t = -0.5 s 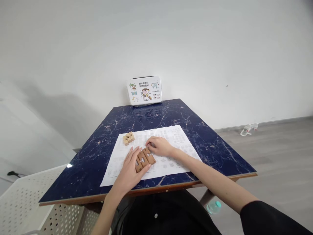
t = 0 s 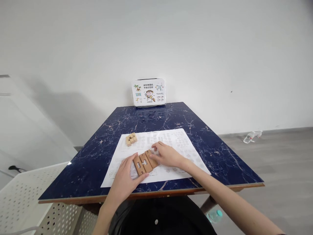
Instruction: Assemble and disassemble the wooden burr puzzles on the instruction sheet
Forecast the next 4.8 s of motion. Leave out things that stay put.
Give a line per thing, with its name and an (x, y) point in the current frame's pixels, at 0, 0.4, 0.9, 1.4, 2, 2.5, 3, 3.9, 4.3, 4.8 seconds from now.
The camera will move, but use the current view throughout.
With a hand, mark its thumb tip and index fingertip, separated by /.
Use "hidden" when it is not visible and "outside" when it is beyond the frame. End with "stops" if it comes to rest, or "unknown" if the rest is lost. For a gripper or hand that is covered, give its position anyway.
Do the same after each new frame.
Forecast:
wooden puzzle piece with closed slot: (139, 165) (139, 167) (136, 165) (129, 165) (137, 173) (142, 176) (142, 178) (149, 166) (149, 169) (150, 169)
notched wooden puzzle piece with dark marking: (152, 159) (151, 159) (151, 153) (144, 167) (142, 172) (138, 174) (138, 177) (146, 164) (145, 167) (145, 168)
notched wooden puzzle piece: (146, 163) (146, 163) (146, 163) (146, 163) (146, 163) hidden hidden (133, 166) (128, 161) (134, 158)
left hand: (145, 172)/(138, 154) (145, 173)/(138, 155) (140, 170)/(134, 153) (132, 174)/(126, 153) (138, 191)/(134, 156) (145, 195)/(139, 156) (145, 199)/(139, 157) (141, 167)/(139, 168) (128, 162)/(128, 163) (125, 153)/(127, 158)
right hand: (151, 155)/(152, 149) (154, 162)/(156, 159) (156, 156)/(157, 161) (152, 161)/(154, 176) (149, 165)/(156, 180) (147, 168)/(154, 183) (146, 170)/(153, 184) (155, 163)/(158, 177) (155, 165)/(159, 180) (155, 165)/(160, 179)

